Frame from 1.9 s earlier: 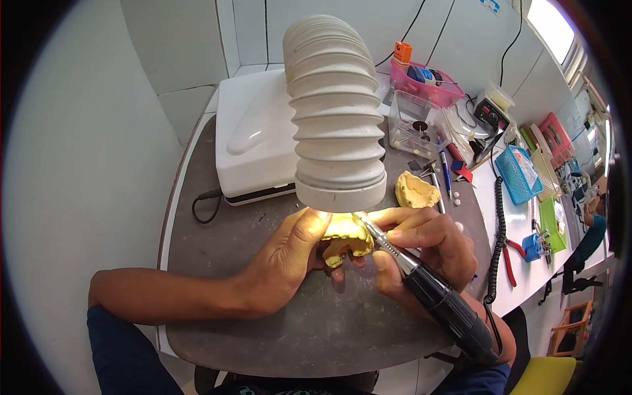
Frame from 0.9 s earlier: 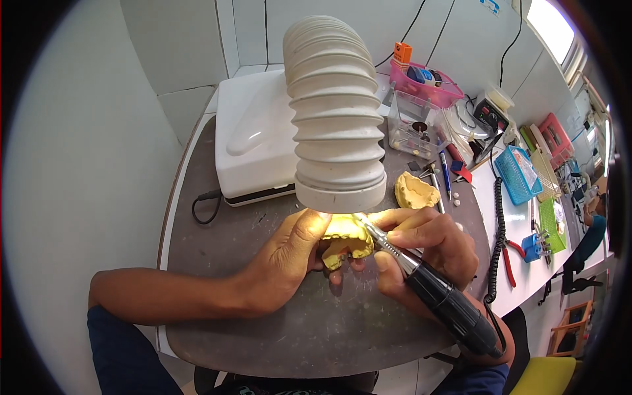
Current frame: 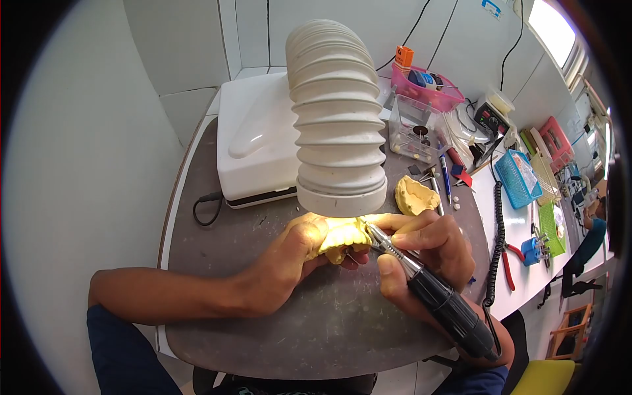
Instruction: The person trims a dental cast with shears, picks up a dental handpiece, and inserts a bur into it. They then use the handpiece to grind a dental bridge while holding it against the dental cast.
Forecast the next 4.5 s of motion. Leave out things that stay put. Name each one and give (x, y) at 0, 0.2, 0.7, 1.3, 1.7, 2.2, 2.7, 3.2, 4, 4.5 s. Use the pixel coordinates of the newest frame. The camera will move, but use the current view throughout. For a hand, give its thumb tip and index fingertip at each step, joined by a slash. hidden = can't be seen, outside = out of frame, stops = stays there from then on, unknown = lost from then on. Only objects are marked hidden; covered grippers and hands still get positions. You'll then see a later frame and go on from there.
left hand: (321, 218)/(368, 223) (325, 226)/(370, 226) (325, 226)/(367, 220) (321, 221)/(367, 217) (321, 221)/(367, 225) (323, 219)/(368, 223) (348, 208)/(374, 219) (355, 214)/(376, 227) (347, 215)/(373, 232) (359, 224)/(371, 217)
right hand: (374, 258)/(397, 237) (370, 261)/(394, 240) (369, 262)/(393, 240) (371, 259)/(392, 237) (369, 261)/(391, 238) (371, 258)/(393, 237) (381, 252)/(409, 229) (373, 260)/(392, 237) stops

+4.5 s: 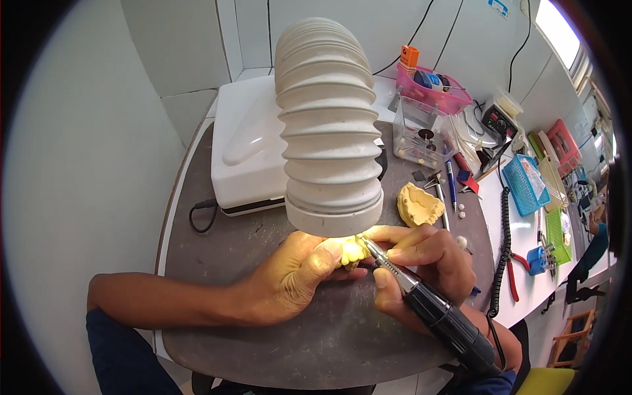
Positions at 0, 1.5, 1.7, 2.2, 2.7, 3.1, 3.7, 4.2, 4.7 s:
left hand: (353, 240)/(370, 228) (343, 228)/(373, 251) (343, 228)/(373, 251) (343, 232)/(370, 240) (337, 235)/(363, 222) (332, 226)/(368, 239) (331, 220)/(361, 222) (330, 219)/(361, 230) (335, 222)/(363, 234)
right hand: (370, 271)/(391, 251) (365, 273)/(387, 252) (369, 273)/(390, 252) (369, 272)/(393, 252) (370, 273)/(398, 251) (374, 278)/(399, 257) (381, 272)/(410, 251) (369, 284)/(403, 256) (370, 284)/(403, 258)

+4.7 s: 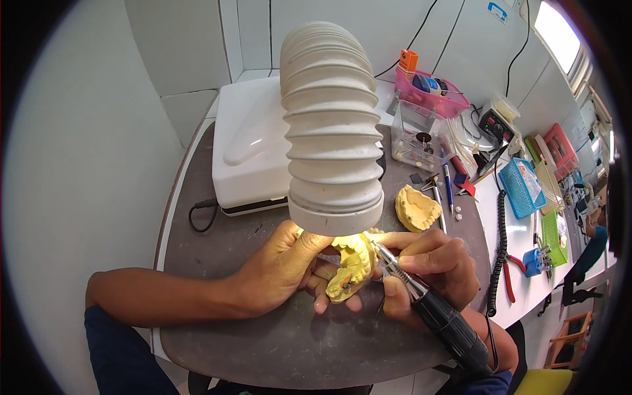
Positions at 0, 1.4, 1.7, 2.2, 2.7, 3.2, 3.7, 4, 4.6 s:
left hand: (335, 222)/(362, 235) (337, 222)/(362, 244) (336, 221)/(361, 242) (339, 224)/(362, 248) (337, 224)/(361, 245) (336, 223)/(362, 238) (336, 227)/(363, 234) (337, 227)/(364, 233) (342, 227)/(368, 236)
right hand: (369, 284)/(402, 257) (370, 282)/(403, 260) (379, 279)/(406, 257) (379, 280)/(404, 255) (371, 277)/(403, 257) (375, 277)/(404, 257) (373, 275)/(402, 255) (373, 275)/(401, 255) (379, 271)/(402, 253)

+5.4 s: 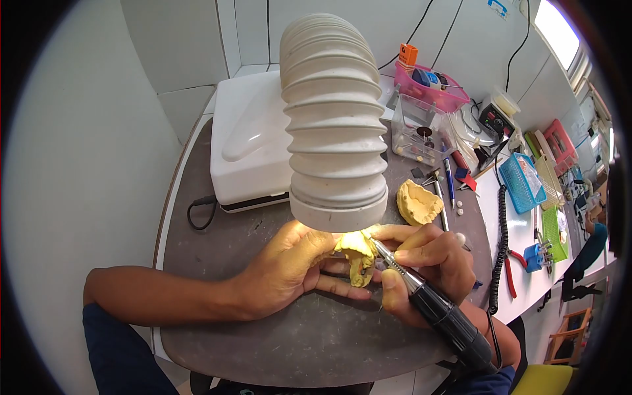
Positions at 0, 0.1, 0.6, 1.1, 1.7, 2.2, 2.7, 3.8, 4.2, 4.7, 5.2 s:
black and silver dental handpiece: (436, 307) (436, 307) (437, 307) (428, 308) (427, 308) (429, 308) (430, 310) (427, 309) (423, 309) (431, 307) (425, 309)
left hand: (345, 225)/(368, 223) (341, 226)/(369, 226) (339, 228)/(370, 229) (346, 238)/(367, 225) (343, 233)/(371, 227) (348, 235)/(370, 227) (347, 240)/(367, 229) (334, 229)/(366, 222) (330, 226)/(366, 224) (339, 231)/(369, 223) (339, 230)/(368, 224)
right hand: (375, 271)/(400, 251) (383, 271)/(404, 250) (374, 272)/(400, 250) (365, 275)/(394, 253) (365, 274)/(393, 255) (367, 275)/(395, 253) (365, 278)/(394, 256) (372, 275)/(396, 254) (372, 274)/(392, 254) (375, 271)/(397, 250) (363, 276)/(390, 255)

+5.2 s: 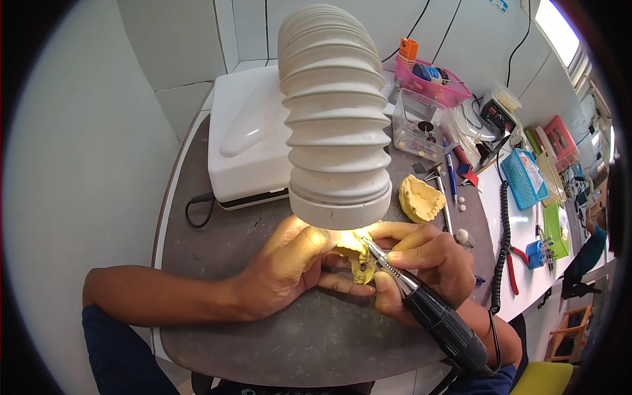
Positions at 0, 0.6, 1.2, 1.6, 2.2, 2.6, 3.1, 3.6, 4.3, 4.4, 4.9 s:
yellow dental cast with bridge: (353, 246) (350, 245) (350, 246) (349, 247) (336, 235) (330, 237) stops
black and silver dental handpiece: (430, 308) (432, 307) (435, 308) (435, 308) (444, 293) (438, 296) (421, 299) (427, 300) (424, 302) stops
left hand: (341, 227)/(370, 220) (341, 229)/(372, 223) (342, 239)/(373, 231) (339, 240)/(373, 226) (358, 225)/(366, 205) (361, 240)/(358, 206) (364, 248)/(360, 218) (365, 247)/(363, 261) (362, 243)/(367, 257) stops
right hand: (365, 274)/(393, 253) (374, 275)/(399, 251) (370, 274)/(399, 253) (370, 272)/(399, 254) (382, 259)/(411, 234) (371, 256)/(401, 233) (358, 262)/(390, 237) (358, 267)/(393, 239) (359, 265)/(388, 240) stops

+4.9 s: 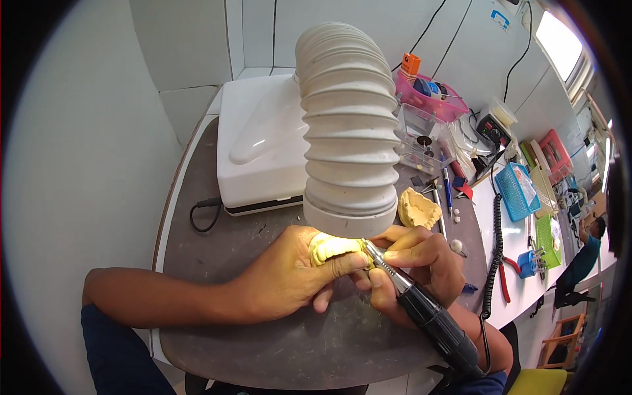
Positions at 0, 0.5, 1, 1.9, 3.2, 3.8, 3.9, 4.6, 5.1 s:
left hand: (369, 252)/(372, 262) (368, 257)/(371, 265) (368, 258)/(370, 266) (370, 262)/(369, 267) (372, 266)/(370, 267) (372, 265)/(368, 267) (372, 265)/(368, 267) (369, 260)/(369, 259) (368, 261)/(367, 257)

